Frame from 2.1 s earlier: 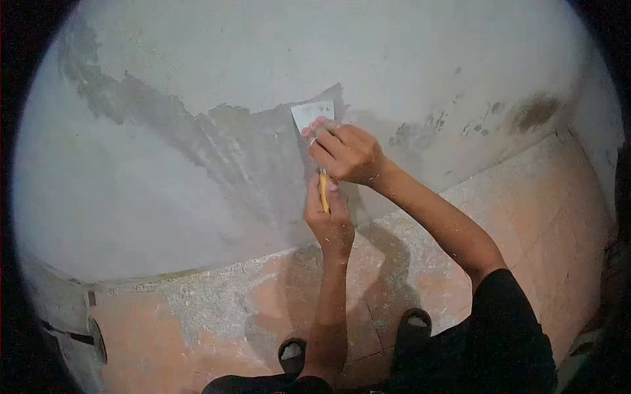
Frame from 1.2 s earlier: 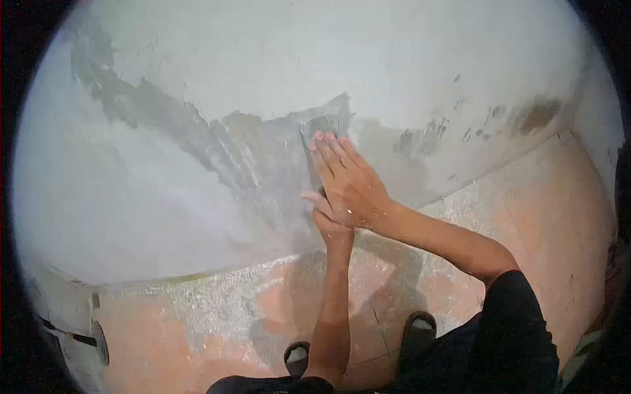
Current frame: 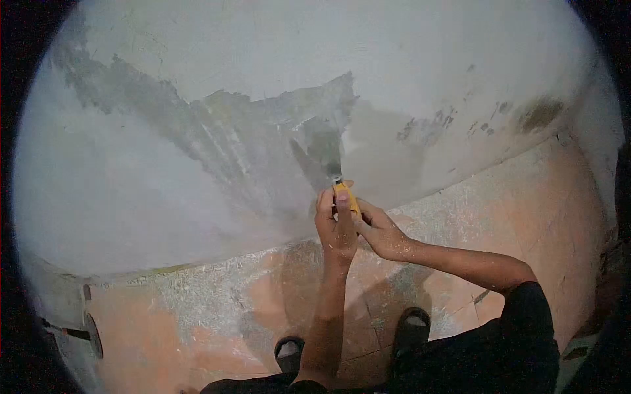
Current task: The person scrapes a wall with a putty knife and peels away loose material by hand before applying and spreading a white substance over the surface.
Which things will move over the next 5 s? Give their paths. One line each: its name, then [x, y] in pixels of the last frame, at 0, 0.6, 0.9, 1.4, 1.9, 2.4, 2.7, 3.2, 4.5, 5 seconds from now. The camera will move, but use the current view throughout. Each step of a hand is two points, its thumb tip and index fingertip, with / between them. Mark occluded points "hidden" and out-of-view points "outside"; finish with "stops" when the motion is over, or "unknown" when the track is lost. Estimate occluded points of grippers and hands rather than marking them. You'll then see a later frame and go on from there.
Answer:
putty knife with yellow handle: [333, 172] [335, 128] [323, 139] [332, 134] [330, 129] [326, 143] [327, 136] [330, 133] [350, 122] [354, 122]
left hand: [339, 190]/[343, 184] [363, 166]/[342, 110] [354, 164]/[338, 108] [342, 154]/[342, 112] [341, 136]/[346, 98] [341, 141]/[344, 109] [343, 135]/[342, 103] [350, 126]/[347, 97] [368, 113]/[365, 91] [373, 116]/[370, 91]
right hand: [346, 215]/[347, 219] [348, 172]/[336, 179] [342, 171]/[322, 184] [355, 177]/[335, 170] [335, 177]/[329, 173] [319, 189]/[324, 185] [324, 185]/[332, 174] [327, 188]/[334, 171] [361, 168]/[359, 163] [368, 162]/[363, 164]

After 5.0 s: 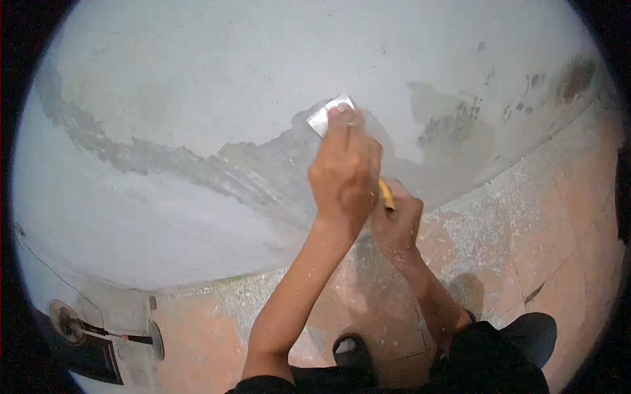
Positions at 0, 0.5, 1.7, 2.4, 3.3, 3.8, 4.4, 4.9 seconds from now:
putty knife with yellow handle: [353, 146] [358, 142] [352, 146] [324, 147] [345, 145] [346, 143] [340, 146] [337, 135]
left hand: [370, 136]/[358, 111] [371, 130]/[364, 108] [366, 137]/[359, 117] [342, 141]/[334, 118] [358, 139]/[346, 121] [359, 130]/[351, 108] [358, 132]/[349, 106] [356, 113]/[348, 89]
right hand: [374, 183]/[374, 183] [378, 177]/[378, 174] [371, 191]/[370, 186] [345, 196]/[348, 195] [362, 187]/[362, 187] [368, 191]/[363, 193] [362, 192]/[360, 191] [362, 181]/[359, 180]

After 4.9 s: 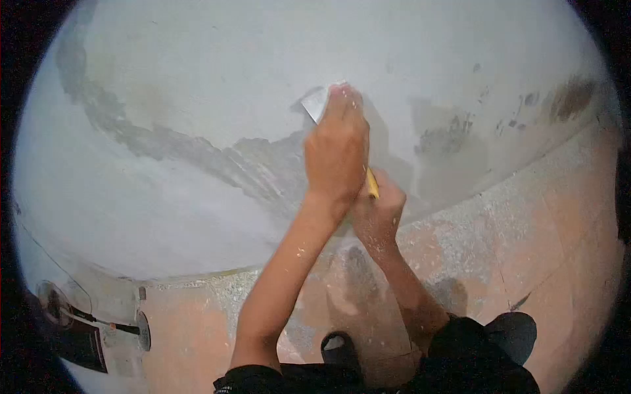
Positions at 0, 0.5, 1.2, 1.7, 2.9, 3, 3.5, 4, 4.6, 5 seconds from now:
putty knife with yellow handle: [343, 133] [327, 182] [306, 229] [346, 150] [344, 143] [348, 147] [342, 139] [340, 137] [341, 127] [343, 132]
left hand: [360, 115]/[355, 95] [340, 173]/[338, 158] [314, 236]/[322, 240] [352, 189]/[362, 180] [359, 178]/[361, 180] [362, 181]/[365, 186] [349, 173]/[358, 178] [350, 169]/[359, 176] [351, 166]/[359, 170] [356, 167]/[363, 173]
right hand: [361, 174]/[359, 174] [343, 216]/[347, 208] [339, 239]/[341, 223] [332, 175]/[327, 141] [345, 149]/[330, 127] [346, 146]/[337, 130] [340, 134]/[332, 119] [338, 129]/[329, 122] [328, 127]/[327, 109] [336, 125]/[332, 116]

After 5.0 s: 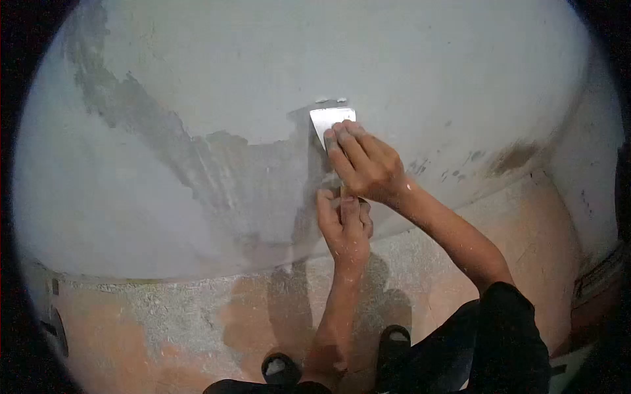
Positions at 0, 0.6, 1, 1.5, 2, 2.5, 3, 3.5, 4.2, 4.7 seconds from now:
putty knife with yellow handle: [340, 153] [340, 138] [343, 142] [340, 123] [341, 118] [345, 110] [345, 109] [334, 87] [330, 59] [314, 183]
left hand: [348, 190]/[348, 197] [350, 172]/[347, 180] [353, 179]/[354, 184] [350, 159]/[349, 166] [348, 154]/[350, 168] [354, 147]/[355, 151] [352, 149]/[354, 159] [339, 124]/[342, 140] [335, 101]/[340, 116] [315, 213]/[320, 219]
right hand: [334, 144]/[334, 134] [333, 131]/[332, 115] [338, 137]/[335, 120] [336, 118]/[337, 112] [339, 118]/[339, 106] [341, 99]/[336, 86] [341, 103]/[343, 95] [335, 81]/[332, 68] [312, 61]/[323, 36] [310, 174]/[304, 164]

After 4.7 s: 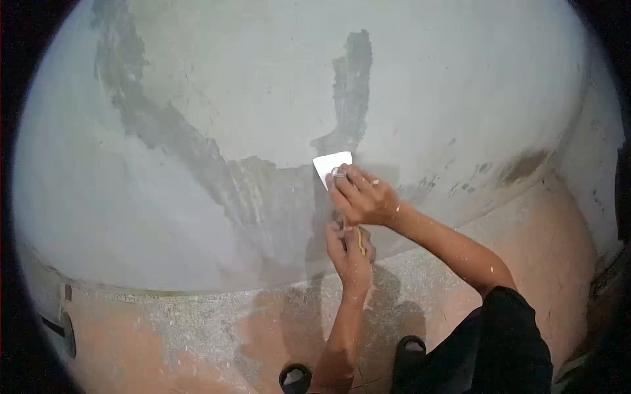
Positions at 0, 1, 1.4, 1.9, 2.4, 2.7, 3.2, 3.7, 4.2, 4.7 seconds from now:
putty knife with yellow handle: [342, 190] [332, 141] [336, 99] [340, 90] [324, 211] [319, 200] [316, 200] [310, 202] [314, 196] [319, 224]
left hand: [344, 218]/[348, 225] [336, 175]/[342, 186] [342, 128]/[348, 143] [345, 128]/[349, 143] [329, 238]/[334, 242] [324, 232]/[327, 240] [322, 233]/[323, 241] [312, 230]/[315, 239] [316, 230]/[317, 235] [319, 250]/[326, 257]
right hand: [338, 183]/[333, 173] [330, 134]/[319, 122] [337, 86]/[333, 78] [336, 86]/[334, 77] [320, 211]/[317, 204] [315, 196]/[317, 195] [313, 196]/[316, 194] [307, 195]/[308, 189] [311, 194]/[312, 191] [318, 226]/[319, 217]

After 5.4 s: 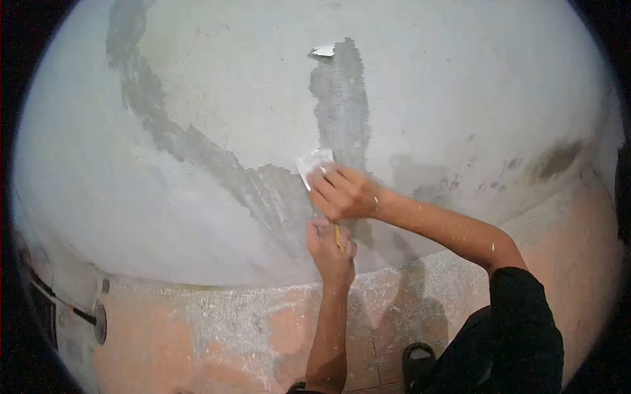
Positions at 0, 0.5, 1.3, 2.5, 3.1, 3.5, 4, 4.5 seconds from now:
putty knife with yellow handle: [324, 188] [325, 190] [319, 165] [313, 160] [313, 166] [308, 145] [311, 154] [310, 134]
left hand: [324, 218]/[330, 223] [328, 216]/[329, 222] [319, 194]/[322, 204] [315, 189]/[322, 202] [316, 193]/[321, 205] [309, 186]/[316, 201] [310, 186]/[316, 198] [311, 168]/[319, 184]
right hand: [323, 190]/[324, 186] [322, 193]/[325, 188] [318, 166]/[317, 157] [312, 153]/[305, 142] [312, 156]/[306, 147] [309, 147]/[299, 136] [310, 144]/[307, 138] [311, 128]/[303, 120]

